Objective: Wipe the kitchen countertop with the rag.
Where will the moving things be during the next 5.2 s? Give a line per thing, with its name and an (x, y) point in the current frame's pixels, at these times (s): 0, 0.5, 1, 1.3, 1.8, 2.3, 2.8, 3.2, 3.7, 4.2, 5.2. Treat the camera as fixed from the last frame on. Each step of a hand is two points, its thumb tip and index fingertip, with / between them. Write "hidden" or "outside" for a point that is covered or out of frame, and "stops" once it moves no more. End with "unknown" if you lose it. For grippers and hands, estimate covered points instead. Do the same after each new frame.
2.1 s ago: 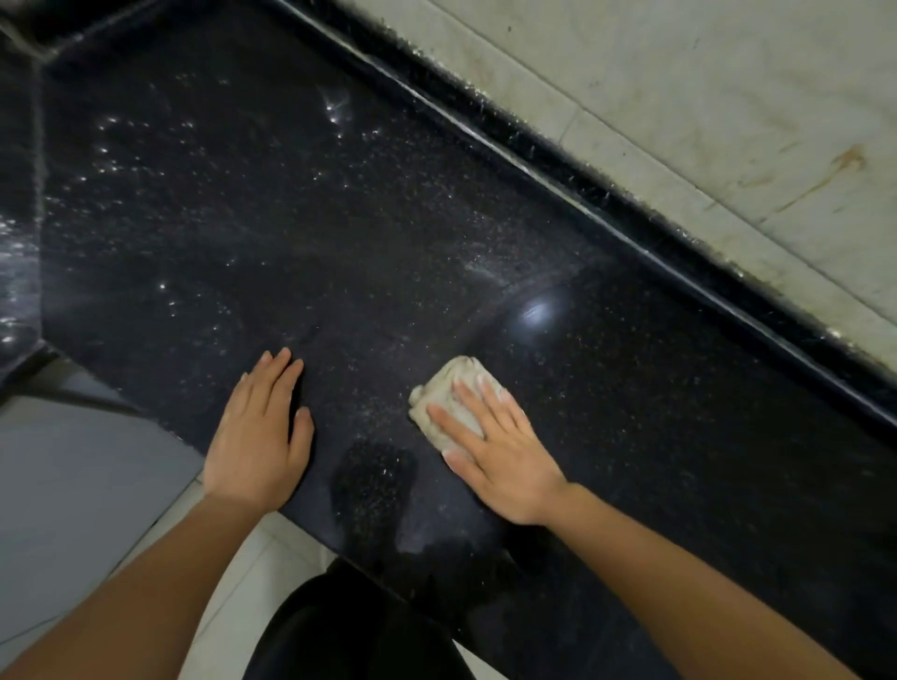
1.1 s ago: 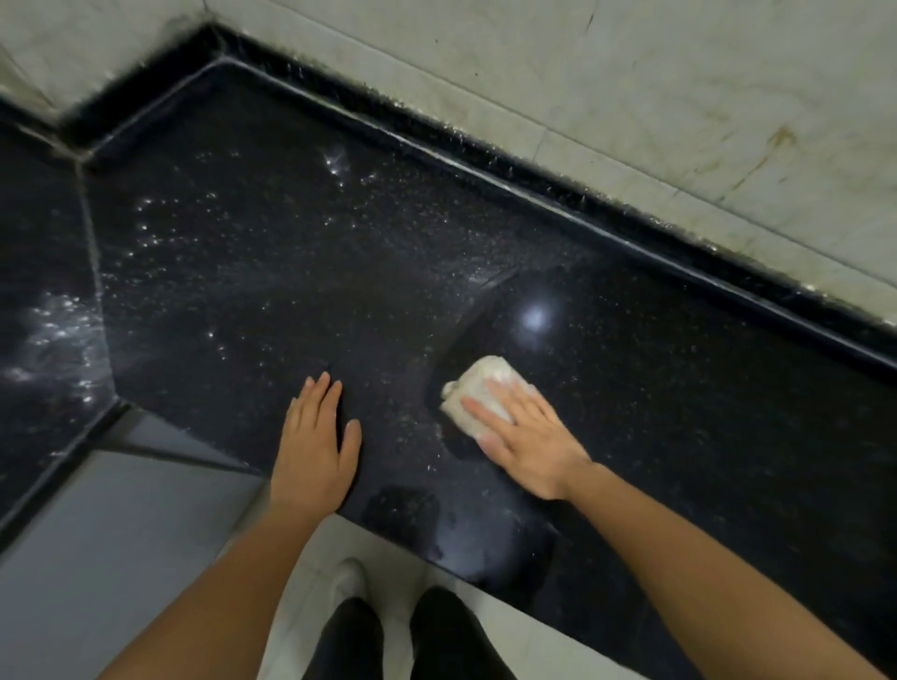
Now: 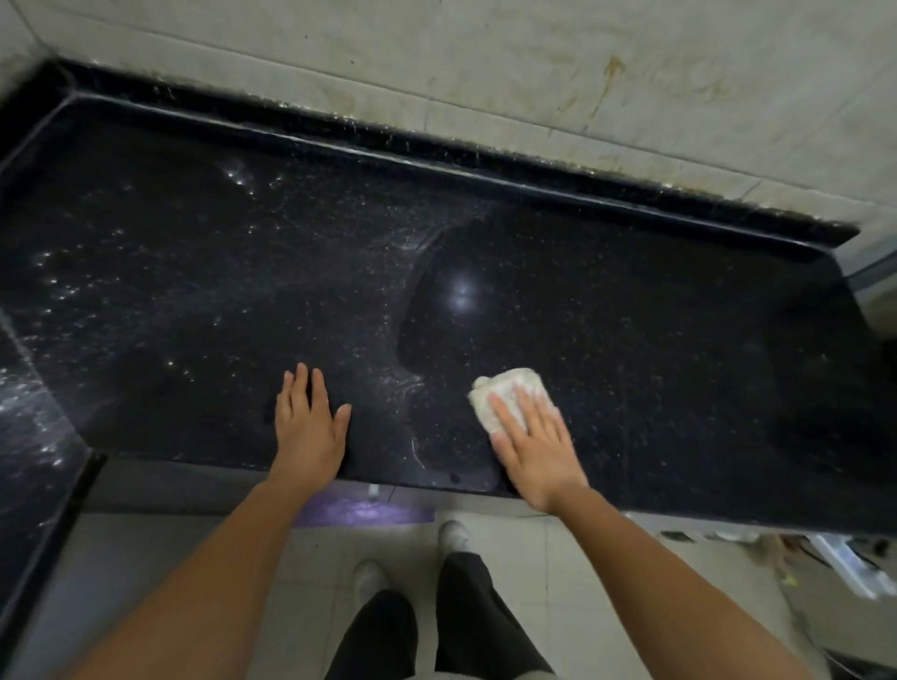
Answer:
folded white rag: (512, 404) (487, 447) (426, 340) (425, 305) (420, 324) (464, 216) (450, 264) (544, 208) (414, 218) (442, 189) (383, 232)
left hand: (342, 401)/(310, 369) (346, 402)/(311, 367) (347, 394)/(309, 366) (347, 395)/(308, 366) (348, 377)/(309, 359) (344, 297)/(310, 275) (341, 301)/(304, 276) stops
right hand: (496, 430)/(496, 390) (458, 470)/(474, 426) (413, 364)/(404, 332) (405, 329)/(402, 298) (420, 352)/(399, 327) (441, 229)/(443, 207) (450, 283)/(433, 266) (513, 206)/(531, 196) (410, 240)/(397, 218) (415, 200)/(429, 180) (378, 258)/(363, 234)

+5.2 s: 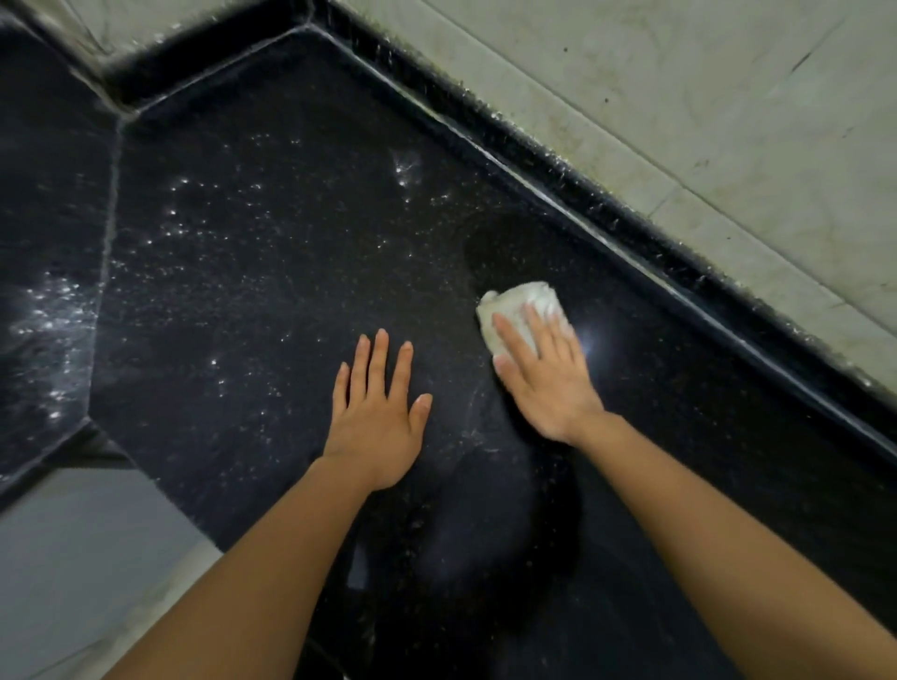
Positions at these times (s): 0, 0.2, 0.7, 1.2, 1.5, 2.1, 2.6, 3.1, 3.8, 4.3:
folded white rag: (523, 324) (472, 413) (524, 273) (399, 394) (519, 310) (359, 483) (530, 569) (253, 522) (447, 463) (265, 429)
left hand: (423, 387)/(399, 333) (408, 381)/(398, 334) (213, 436)/(183, 389) (220, 434)/(188, 398) (221, 437)/(188, 400) (224, 438)/(188, 395) (210, 461)/(182, 398) (213, 463)/(189, 398) (210, 463)/(185, 397) (174, 472)/(171, 397)
right hand: (499, 353)/(499, 312) (459, 463)/(445, 410) (494, 290)/(504, 257) (385, 446)/(372, 392) (491, 330)/(500, 290) (318, 524)/(340, 464) (483, 566)/(529, 524) (188, 555)/(247, 476) (409, 472)/(444, 427) (235, 479)/(240, 419)

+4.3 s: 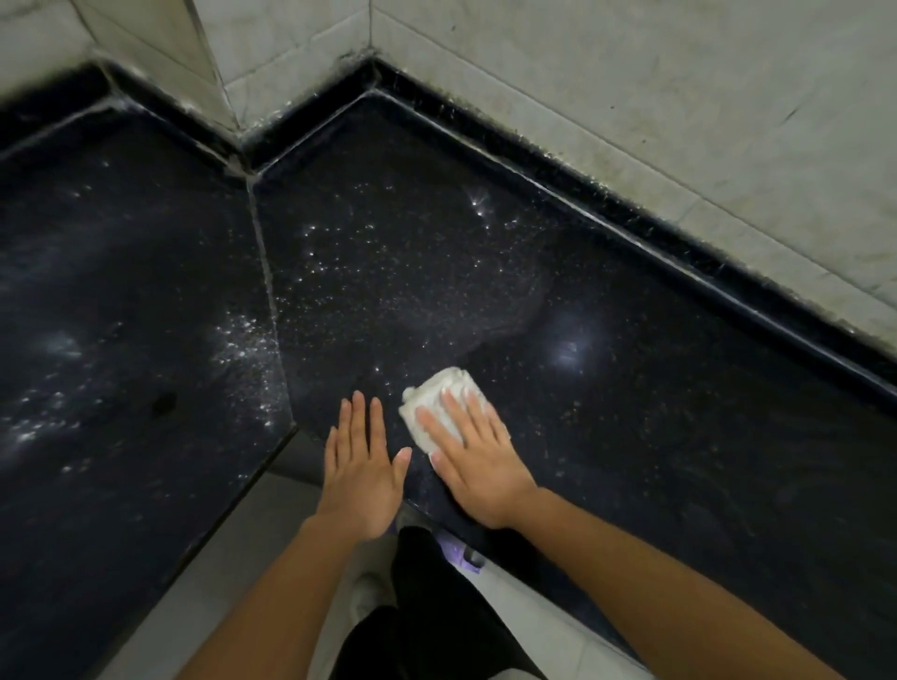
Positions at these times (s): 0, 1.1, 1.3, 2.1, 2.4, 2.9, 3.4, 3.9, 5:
folded white rag: (447, 411) (482, 334) (567, 296) (528, 274) (568, 254) (415, 271) (565, 237) (409, 232) (469, 204)
left hand: (403, 446)/(367, 396) (405, 436)/(362, 398) (389, 405)/(355, 368) (359, 302)/(324, 267) (354, 293)/(317, 259) (354, 294)/(316, 265) (352, 296)/(316, 270) (353, 296)/(316, 275) (337, 219)/(308, 189)
right hand: (435, 450)/(423, 407) (473, 359)/(467, 321) (543, 311)/(554, 283) (509, 293)/(515, 263) (535, 261)/(557, 241) (409, 300)/(398, 268) (533, 238)/(558, 225) (402, 256)/(396, 228) (439, 216)/(454, 192)

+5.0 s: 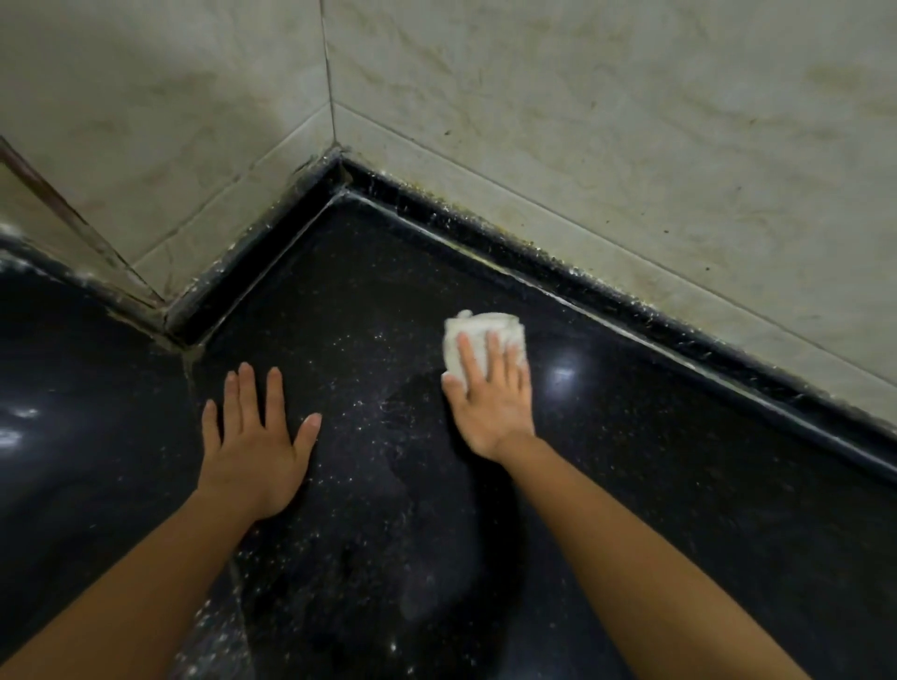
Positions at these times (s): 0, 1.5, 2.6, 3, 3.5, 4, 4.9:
folded white rag: (485, 351) (510, 324) (439, 277) (353, 288) (418, 278) (320, 287) (300, 323)
right hand: (448, 373)/(463, 332) (485, 330)/(496, 309) (410, 293)/(419, 258) (328, 313)/(325, 272) (394, 298)/(398, 262) (299, 315)/(285, 274) (286, 350)/(267, 314)

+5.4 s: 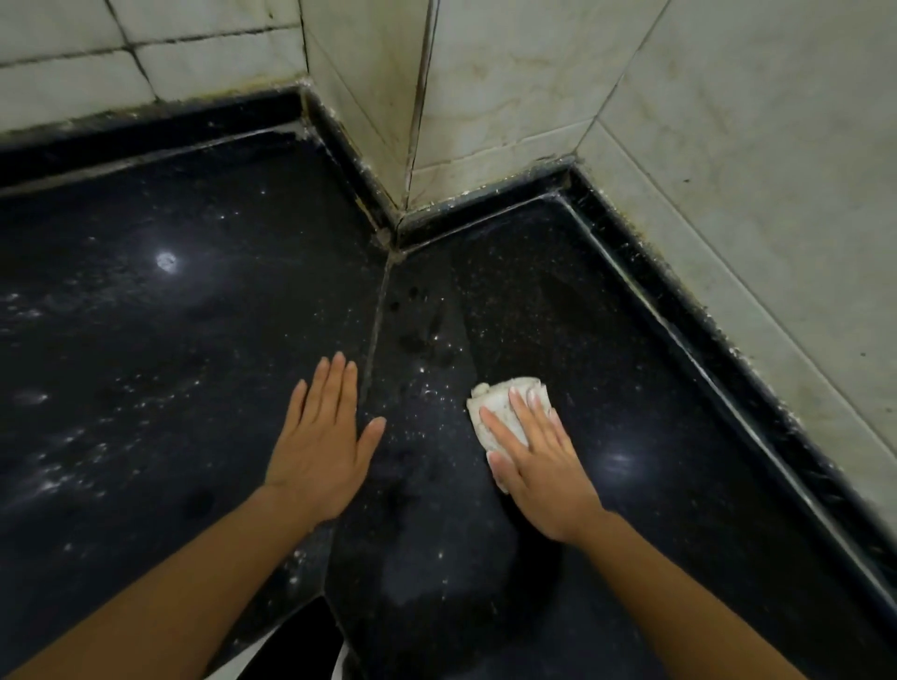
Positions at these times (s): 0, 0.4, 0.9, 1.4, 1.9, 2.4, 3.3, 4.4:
folded white rag: (512, 423) (512, 427) (473, 281) (473, 467) (478, 271) (430, 421) (411, 381) (459, 542)
left hand: (379, 418)/(345, 358) (372, 421)/(335, 366) (365, 420)/(333, 364) (374, 423)/(338, 366) (367, 419)/(332, 364) (373, 417)/(337, 366) (372, 419)/(340, 367) (255, 592)/(196, 533)
right hand: (493, 450)/(484, 406) (504, 455)/(491, 410) (447, 298)/(445, 265) (475, 511)/(444, 472) (452, 284)/(457, 252) (426, 460)/(404, 414) (392, 408)/(384, 362) (432, 572)/(432, 507)

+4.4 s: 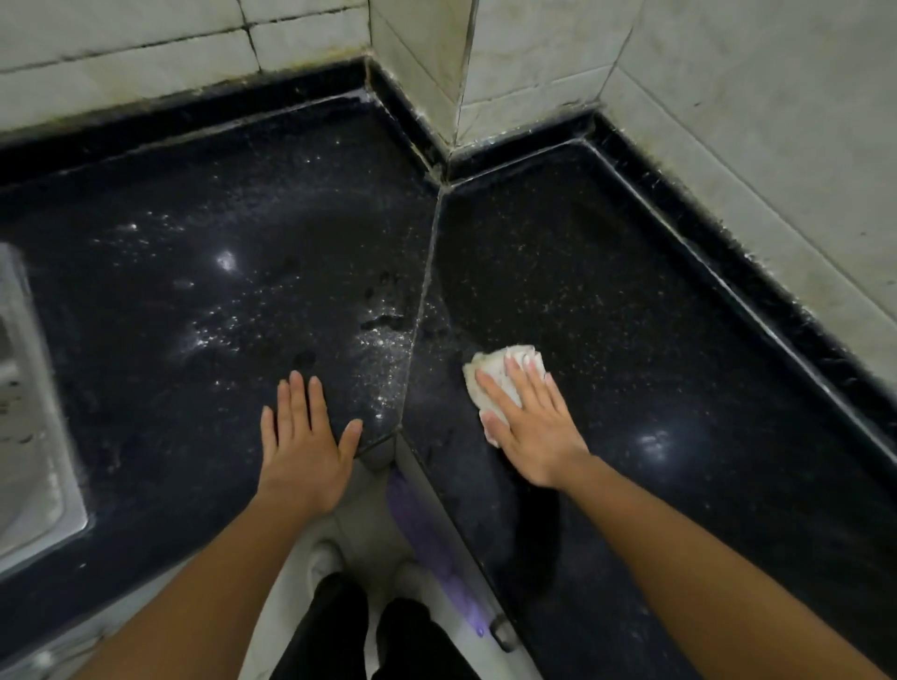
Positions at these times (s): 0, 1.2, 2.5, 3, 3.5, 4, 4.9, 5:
folded white rag: (507, 388) (450, 408) (466, 458) (537, 518) (390, 367) (438, 242) (460, 237) (473, 220)
left hand: (352, 417)/(307, 375) (354, 414)/(308, 375) (341, 441)/(311, 384) (290, 457)/(280, 390) (293, 441)/(291, 401) (264, 269)/(226, 232) (261, 256)/(223, 227) (261, 254)/(221, 223)
right hand: (487, 408)/(485, 365) (450, 442)/(428, 406) (447, 484)/(454, 431) (495, 495)/(541, 482) (352, 367)/(385, 338) (408, 248)/(424, 221) (433, 246)/(449, 225) (444, 228)/(461, 205)

